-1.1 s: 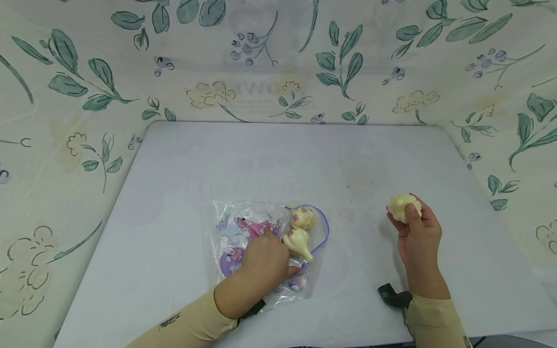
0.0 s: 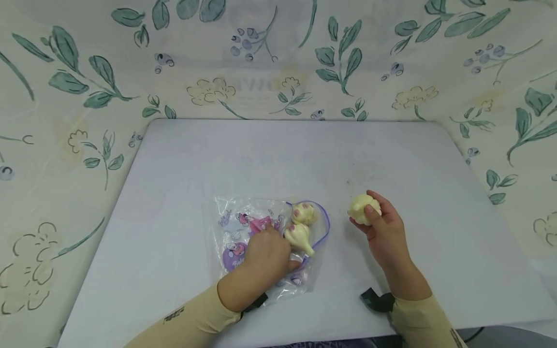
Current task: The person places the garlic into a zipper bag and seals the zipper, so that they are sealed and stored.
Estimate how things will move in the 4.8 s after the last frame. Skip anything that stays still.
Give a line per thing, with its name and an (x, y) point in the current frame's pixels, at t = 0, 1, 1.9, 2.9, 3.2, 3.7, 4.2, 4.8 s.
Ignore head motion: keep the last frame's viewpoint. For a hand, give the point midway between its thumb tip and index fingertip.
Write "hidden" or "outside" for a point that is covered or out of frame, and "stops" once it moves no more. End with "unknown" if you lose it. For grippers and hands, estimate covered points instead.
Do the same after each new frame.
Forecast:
clear printed zipper bag with purple zip: (266, 243) (266, 242) (266, 241) (259, 218) (255, 216) (255, 219) (267, 210) (280, 209)
garlic bulb: (364, 209) (321, 225) (321, 227) (314, 232) (302, 238) (308, 238) (297, 248) (292, 237)
garlic bulb: (304, 214) (304, 214) (304, 214) (300, 215) (298, 212) (301, 213) (307, 224) (310, 226)
garlic bulb: (298, 237) (298, 237) (298, 237) (285, 235) (282, 232) (285, 231) (277, 232) (284, 220)
left hand: (272, 255) (273, 253) (273, 253) (268, 229) (264, 258) (281, 284) (263, 264) (245, 249)
right hand: (350, 198) (306, 223) (305, 224) (299, 226) (300, 210) (291, 189) (302, 199) (306, 212)

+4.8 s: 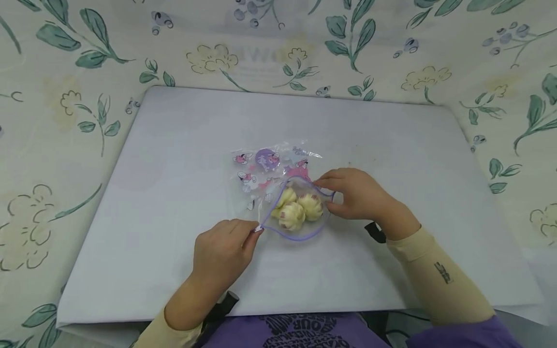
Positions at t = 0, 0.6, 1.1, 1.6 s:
garlic bulb: (292, 217) (284, 215) (285, 207) (282, 208)
garlic bulb: (285, 199) (278, 199) (278, 193) (277, 187)
left hand: (244, 226) (232, 221) (217, 218) (217, 219)
right hand: (306, 192) (318, 200) (328, 196) (312, 206)

